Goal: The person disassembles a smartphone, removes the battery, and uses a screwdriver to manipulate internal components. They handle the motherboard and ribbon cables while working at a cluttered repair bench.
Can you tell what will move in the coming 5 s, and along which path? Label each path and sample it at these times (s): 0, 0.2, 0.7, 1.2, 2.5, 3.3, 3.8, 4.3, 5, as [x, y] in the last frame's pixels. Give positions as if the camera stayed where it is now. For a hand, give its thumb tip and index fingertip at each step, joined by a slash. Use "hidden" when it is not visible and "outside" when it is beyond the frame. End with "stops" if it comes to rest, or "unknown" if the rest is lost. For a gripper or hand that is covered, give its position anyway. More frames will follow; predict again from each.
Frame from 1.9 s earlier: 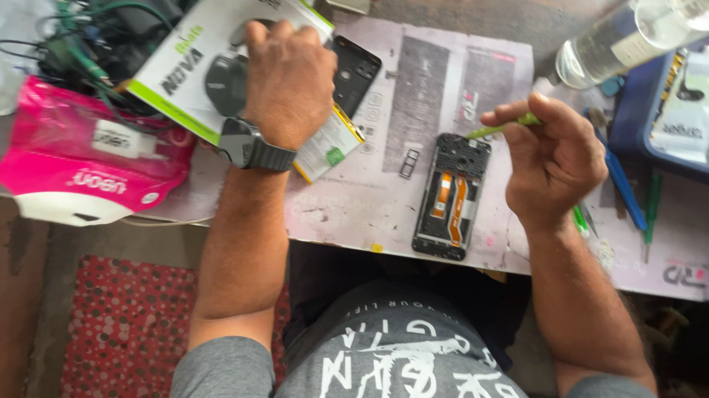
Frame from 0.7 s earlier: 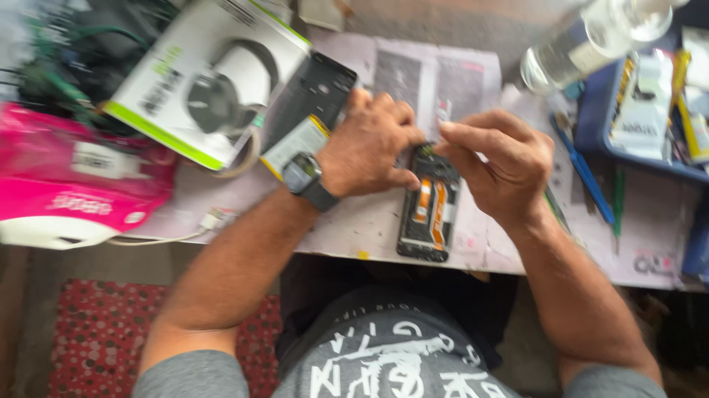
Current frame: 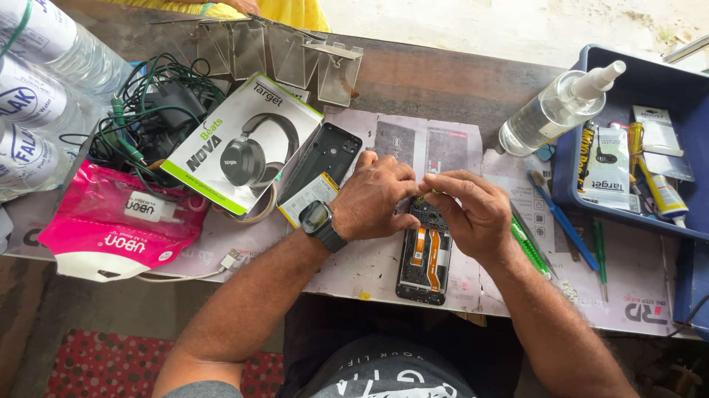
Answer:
left hand: [416, 228]/[418, 197] [415, 227]/[415, 201] [414, 209]/[413, 207] [412, 207]/[415, 207] [412, 199]/[415, 201] [410, 199]/[416, 200] [410, 213]/[414, 202] [410, 214]/[413, 203] [403, 209]/[410, 202]
right hand: [425, 197]/[426, 182] [423, 197]/[427, 183] [427, 199]/[426, 184] [426, 194]/[429, 178] [424, 199]/[425, 184] [425, 194]/[427, 179] [426, 197]/[424, 185] [425, 198]/[427, 178] [432, 190]/[437, 169]

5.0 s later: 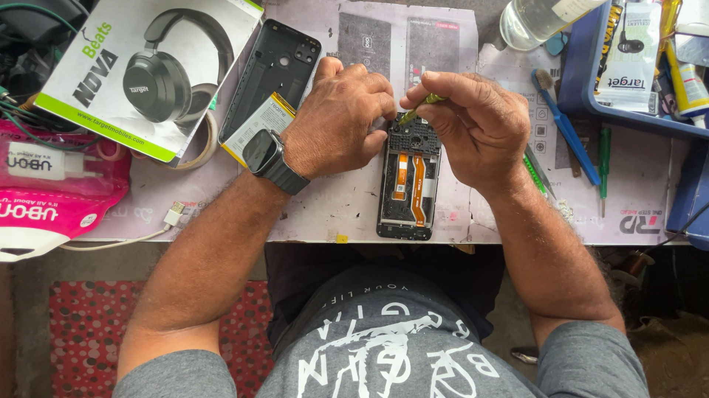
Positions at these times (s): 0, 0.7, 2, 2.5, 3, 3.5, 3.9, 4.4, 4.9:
yellow-green precision screwdriver: [420, 107] [459, 91] [447, 88] [446, 88] [444, 90] [441, 98] [436, 98] [438, 101] [447, 103]
left hand: [381, 134]/[388, 124] [309, 68]/[307, 64] [401, 151]/[392, 115] [401, 151]/[392, 114] [400, 151]/[391, 115] [400, 148]/[392, 113] [401, 148]/[393, 114] [399, 149]/[393, 112] [418, 141]/[424, 96]
right hand: [417, 110]/[423, 80] [467, 88]/[491, 51] [441, 80]/[466, 56] [440, 81]/[462, 58] [440, 83]/[454, 57] [429, 95]/[445, 68] [429, 97]/[436, 76] [433, 95]/[438, 70] [437, 100]/[442, 73]

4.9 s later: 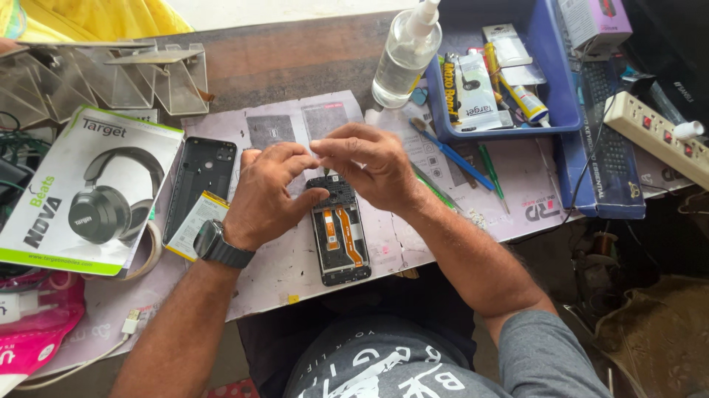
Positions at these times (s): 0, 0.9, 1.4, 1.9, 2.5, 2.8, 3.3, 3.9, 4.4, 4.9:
yellow-green precision screwdriver: [326, 166] [317, 170] [313, 168] [312, 174] [317, 169] [317, 166] [318, 173] [314, 176] [311, 169] [318, 165]
left hand: [327, 199]/[320, 165] [328, 195]/[323, 180] [328, 195]/[323, 177] [331, 194]/[326, 178] [332, 197]/[325, 181] [331, 196]/[324, 178] [318, 197]/[320, 170] [314, 193]/[318, 175] stops

